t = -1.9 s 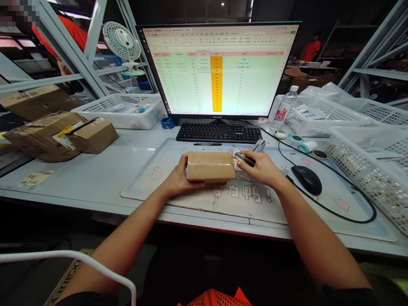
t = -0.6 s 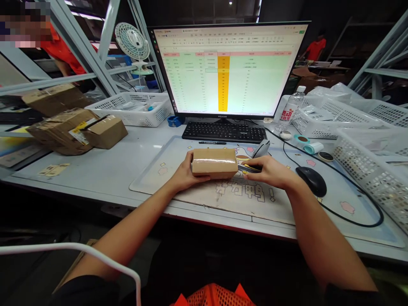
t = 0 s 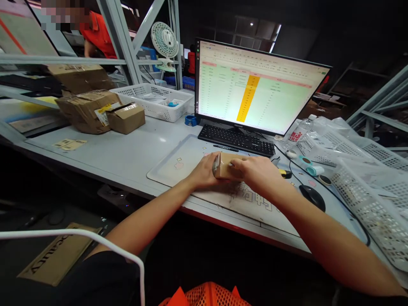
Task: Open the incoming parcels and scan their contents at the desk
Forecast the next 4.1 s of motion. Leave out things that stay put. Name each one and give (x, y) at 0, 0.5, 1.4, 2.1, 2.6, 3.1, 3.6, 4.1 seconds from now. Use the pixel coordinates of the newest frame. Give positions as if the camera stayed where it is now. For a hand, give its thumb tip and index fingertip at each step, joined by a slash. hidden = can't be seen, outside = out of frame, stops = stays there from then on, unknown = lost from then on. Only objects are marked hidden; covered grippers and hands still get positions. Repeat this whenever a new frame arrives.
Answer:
small taped cardboard box: (228, 166) (229, 167) (232, 169) (225, 162) (222, 163) (219, 165) (217, 167) (223, 165)
left hand: (228, 182)/(222, 156) (228, 177)/(224, 157) (222, 177)/(225, 159) (220, 174)/(213, 146) (215, 159)/(214, 150) (224, 157)/(220, 153) (226, 147)/(221, 153) (232, 146)/(230, 142)
right hand: (243, 170)/(238, 172) (244, 173)/(238, 174) (258, 176)/(249, 170) (251, 173)/(251, 169) (231, 169)/(232, 158) (228, 169)/(225, 162) (229, 167)/(226, 162) (225, 176)/(229, 183)

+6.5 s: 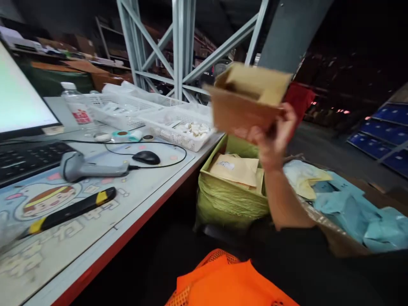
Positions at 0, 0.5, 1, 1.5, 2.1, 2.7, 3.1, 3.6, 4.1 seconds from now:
small taped cardboard box: (247, 102) (309, 144) hidden hidden hidden hidden hidden hidden hidden
right hand: (250, 128)/(275, 104) (274, 123)/(275, 120) outside outside outside outside outside outside outside

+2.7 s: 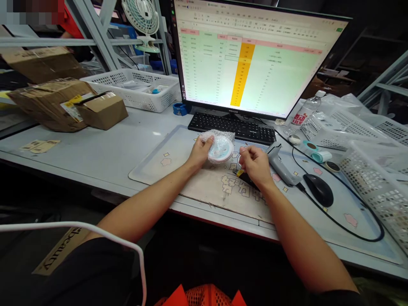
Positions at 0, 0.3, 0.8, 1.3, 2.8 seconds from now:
clear bubble wrap pouch: (217, 144) (211, 141) (206, 138) (221, 157) (231, 157)
round white and blue cosmetic compact: (220, 150) (231, 150) (215, 176) stops
left hand: (217, 135)/(213, 138) (205, 129)/(204, 133) (201, 126)/(199, 134) (223, 143)/(229, 145) (230, 159)/(232, 153)
right hand: (239, 147)/(241, 153) (231, 154)/(233, 155) (232, 154)/(236, 145) (233, 157)/(226, 150) (236, 151)/(235, 159)

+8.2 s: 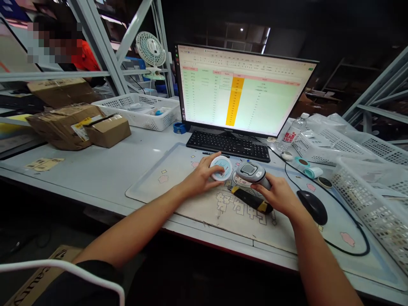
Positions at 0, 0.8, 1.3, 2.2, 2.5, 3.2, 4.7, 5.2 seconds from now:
round white and blue cosmetic compact: (221, 168) (243, 179) (237, 173) (246, 173) (239, 175) (239, 170) (244, 175) (242, 176)
gray barcode scanner: (254, 175) (276, 182) stops
left hand: (221, 182)/(223, 173) (253, 192)/(262, 168) (232, 168)/(242, 163) (243, 182)/(236, 174) (238, 171)/(236, 168) (230, 163)/(229, 164) (238, 173)/(245, 163) (240, 175)/(243, 165)
right hand: (253, 184)/(257, 184) (251, 171)/(236, 164) (228, 187)/(238, 164) (258, 164)/(238, 166) (247, 170)/(236, 165) (251, 169)/(244, 161) (257, 166)/(240, 165) (253, 168)/(239, 165)

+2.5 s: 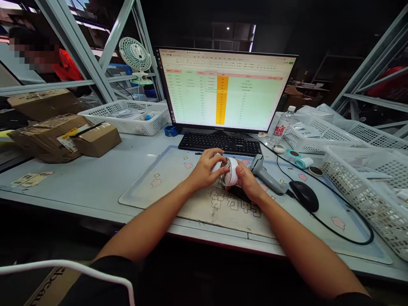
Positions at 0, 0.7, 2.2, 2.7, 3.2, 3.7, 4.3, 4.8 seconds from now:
round white and blue cosmetic compact: (229, 172) (229, 166) (233, 171) (232, 172) (231, 171) (223, 170) (221, 174) (219, 174)
left hand: (228, 168)/(226, 165) (219, 160)/(219, 161) (227, 169)/(233, 159) (229, 171)/(232, 161) (218, 159)/(224, 151) (209, 148)/(225, 153) (217, 153)/(228, 156) (218, 151)/(230, 157)
right hand: (235, 166)/(226, 162) (239, 164)/(234, 157) (244, 161)/(229, 162) (241, 163)/(228, 162) (244, 165)/(228, 159) (227, 179)/(227, 157) (216, 187)/(221, 161) (216, 189)/(218, 165)

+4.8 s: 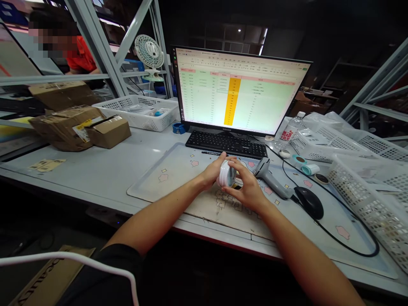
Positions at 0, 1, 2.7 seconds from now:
round white and blue cosmetic compact: (226, 173) (226, 176) (233, 168)
left hand: (226, 151)/(238, 158) (229, 151)/(241, 162) (239, 173)/(239, 157)
right hand: (223, 188)/(226, 164) (222, 189)/(224, 168) (243, 158)/(238, 165)

